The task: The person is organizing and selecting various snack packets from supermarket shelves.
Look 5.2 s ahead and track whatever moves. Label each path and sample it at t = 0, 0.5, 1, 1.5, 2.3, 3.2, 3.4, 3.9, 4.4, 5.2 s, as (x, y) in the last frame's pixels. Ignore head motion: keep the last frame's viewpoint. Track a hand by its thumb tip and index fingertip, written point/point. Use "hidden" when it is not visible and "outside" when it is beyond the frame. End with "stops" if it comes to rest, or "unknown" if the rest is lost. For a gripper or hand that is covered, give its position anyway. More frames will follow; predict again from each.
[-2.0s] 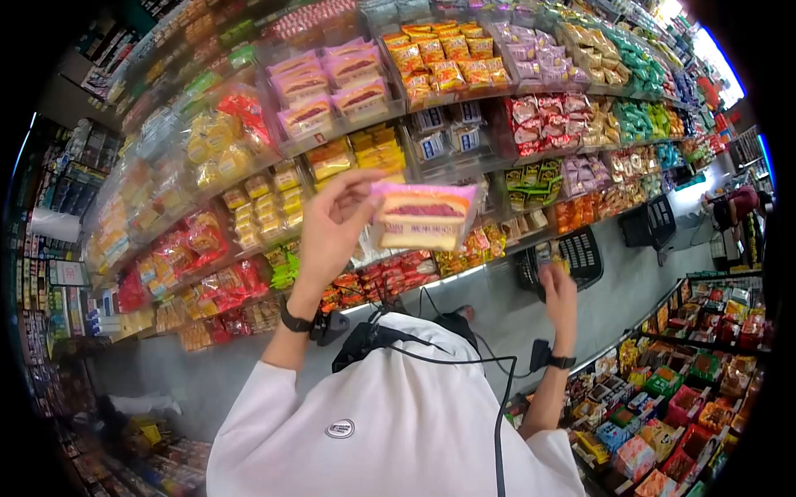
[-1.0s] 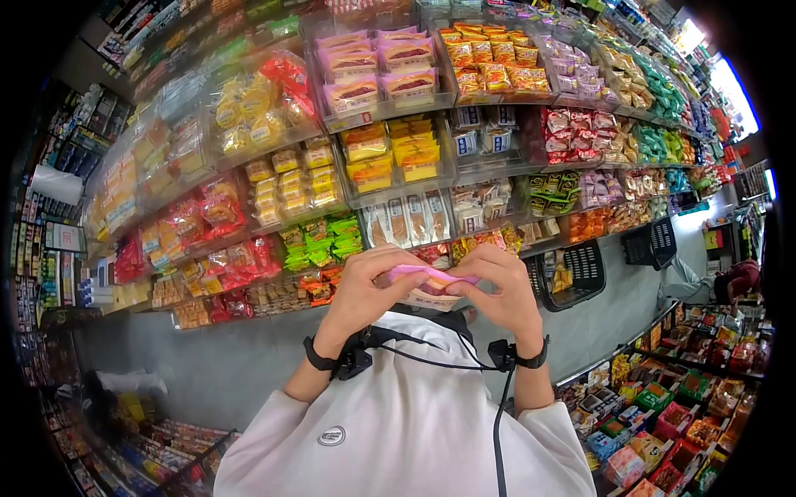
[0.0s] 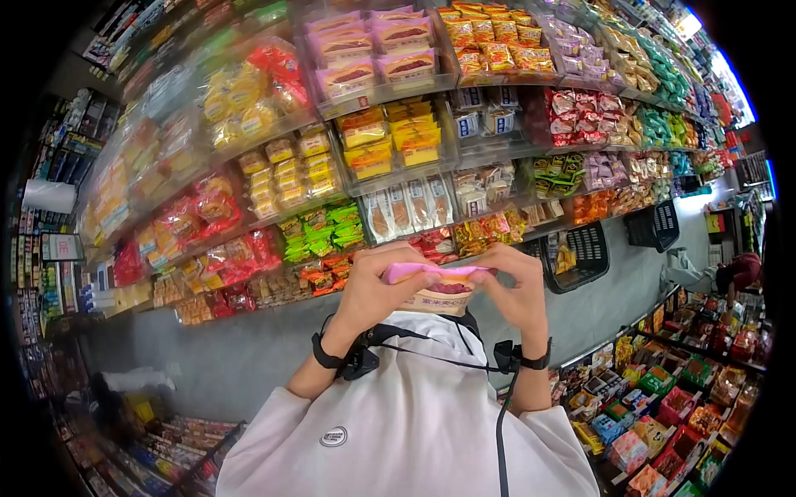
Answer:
pink sandwich bread packet: (435, 287) (465, 275) (508, 284) (520, 284) (499, 283) (353, 334) (339, 339) (366, 264) (413, 34) (406, 61)
left hand: (431, 277)/(431, 268) (472, 261)/(476, 257) (521, 260)/(522, 268) (543, 275)/(530, 257) (497, 290)/(484, 265) (309, 344)/(306, 339) (301, 350)/(295, 342) (286, 338)/(271, 318) (276, 365)/(263, 350) (285, 365)/(280, 350)
right hand: (469, 275)/(471, 265) (516, 269)/(515, 259) (553, 272)/(547, 262) (562, 262)/(554, 260) (545, 287)/(549, 295) (353, 354)/(363, 340) (330, 356)/(329, 330) (379, 257)/(370, 246) (440, 29)/(432, 13) (420, 57)/(412, 45)

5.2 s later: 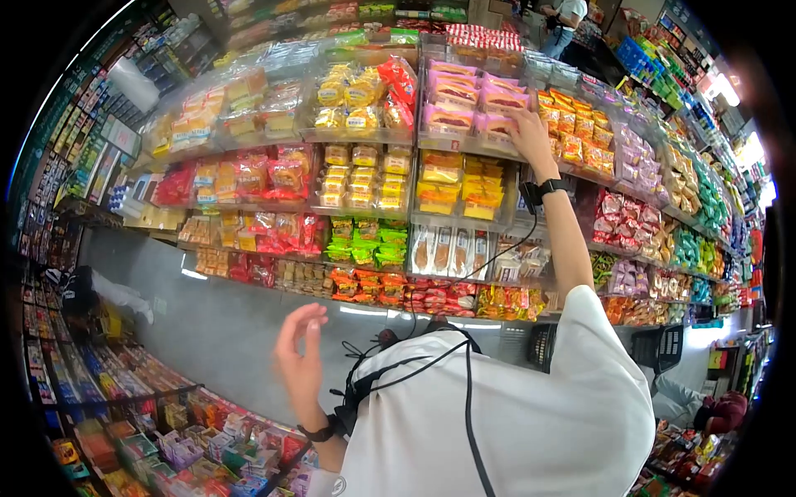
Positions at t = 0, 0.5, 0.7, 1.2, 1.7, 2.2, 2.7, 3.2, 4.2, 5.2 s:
left hand: (315, 323)/(316, 309) (289, 334)/(289, 337) (322, 380)/(324, 386) (327, 367)/(329, 373) (323, 346)/(323, 346) (354, 401)/(360, 399) (386, 370)/(390, 371) (471, 301)/(473, 304) (496, 314)/(494, 315) (663, 252)/(663, 239)
right hand: (513, 127)/(511, 115) (483, 292)/(489, 293) (494, 362)/(496, 366) (479, 388)/(473, 388) (487, 411)/(481, 410) (500, 434)/(492, 435) (534, 413)/(527, 413) (548, 412)/(541, 412) (672, 243)/(679, 237) (676, 273)/(680, 265)

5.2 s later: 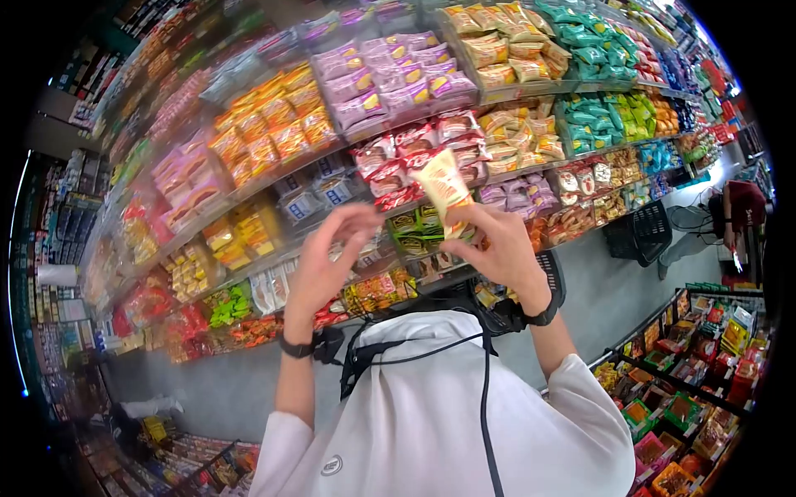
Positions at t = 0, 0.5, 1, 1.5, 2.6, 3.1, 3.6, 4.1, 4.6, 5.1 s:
cream and orange Swiss roll packet: (444, 186) (351, 262) (328, 288) (358, 279) (404, 282) (410, 283) (433, 289) (438, 294) (422, 292) (424, 288)
left hand: (369, 238)/(371, 209) (362, 271)/(354, 216) (328, 304)/(315, 242) (368, 297)/(339, 262) (420, 294)/(422, 263) (420, 298)/(426, 267) (438, 305)/(456, 275) (435, 310)/(450, 275) (425, 309)/(430, 270) (429, 306)/(439, 272)
right hand: (442, 246)/(453, 221) (375, 305)/(371, 298) (361, 310)/(346, 250) (380, 292)/(375, 241) (422, 281)/(419, 253) (428, 291)/(427, 259) (451, 297)/(448, 272) (453, 291)/(445, 273) (434, 309)/(430, 272) (440, 297)/(436, 268)

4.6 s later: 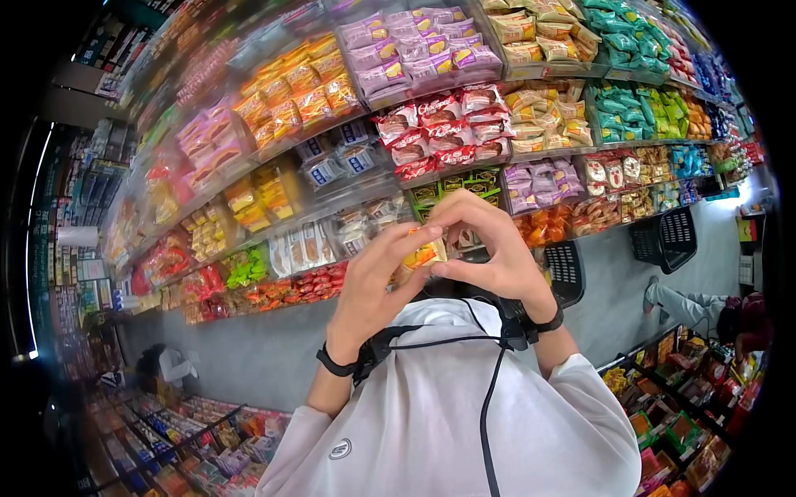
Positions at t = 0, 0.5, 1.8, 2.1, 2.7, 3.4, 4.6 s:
cream and orange Swiss roll packet: (423, 251) (426, 248) (420, 247) (428, 245) (437, 245) (413, 238) (366, 246)
left hand: (427, 272)/(433, 229) (431, 269)/(442, 232) (436, 265)/(442, 233) (439, 265)/(450, 231) (449, 264)/(455, 233) (420, 258)/(424, 225) (376, 266)/(360, 230)
right hand: (433, 270)/(432, 230) (442, 258)/(440, 228) (438, 252)/(439, 232) (446, 252)/(452, 222) (453, 252)/(460, 208) (420, 273)/(422, 198) (381, 292)/(383, 235)

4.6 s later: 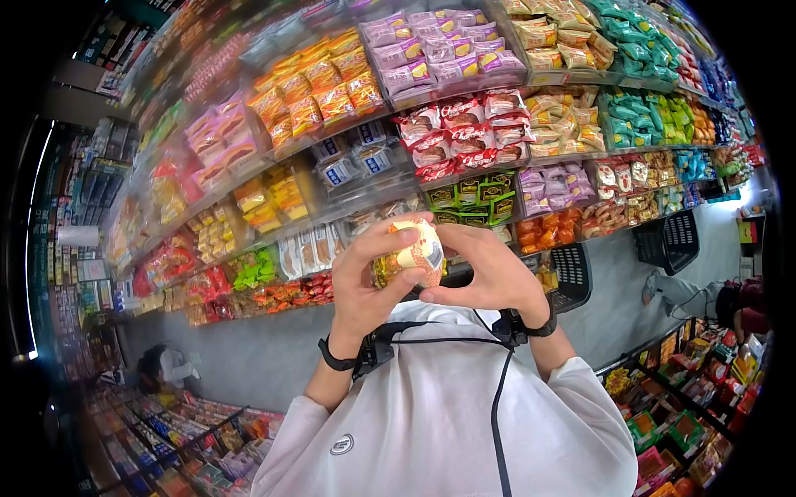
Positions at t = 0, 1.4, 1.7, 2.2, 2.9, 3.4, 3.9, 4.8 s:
cream and orange Swiss roll packet: (412, 251) (464, 244) (474, 241) (473, 233) (471, 230) (472, 232) (476, 231) (510, 234)
left hand: (425, 272)/(412, 234) (475, 260)/(463, 234) (481, 259)/(468, 227) (472, 249)/(455, 210) (469, 247)/(457, 212) (470, 255)/(459, 220) (474, 251)/(465, 215) (500, 240)/(485, 227)
right hand: (424, 298)/(424, 239) (473, 265)/(475, 252) (481, 268)/(484, 255) (479, 266)/(485, 245) (477, 258)/(486, 238) (475, 256)/(484, 206) (481, 257)/(483, 216) (518, 248)/(516, 239)

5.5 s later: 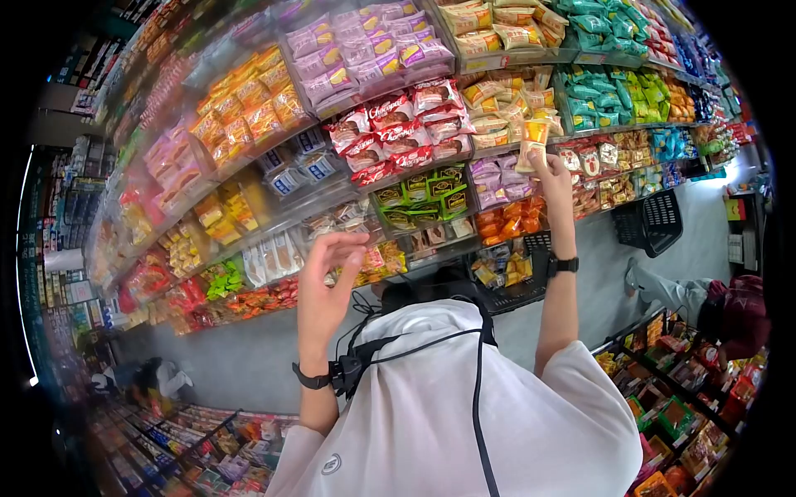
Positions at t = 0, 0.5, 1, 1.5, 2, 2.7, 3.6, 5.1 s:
cream and orange Swiss roll packet: (534, 144) (502, 106) (498, 103) (498, 103) (498, 103) (498, 103) hidden hidden
left hand: (358, 252)/(356, 240) (338, 280)/(334, 268) (350, 282)/(349, 268) (332, 286)/(328, 286) (333, 280)/(328, 284) (307, 279)/(301, 284) unknown
right hand: (532, 153)/(531, 160) (491, 110)/(491, 126) (489, 117)/(483, 125) (506, 183)/(497, 183) (494, 211)/(486, 213) (467, 206)/(461, 206) unknown

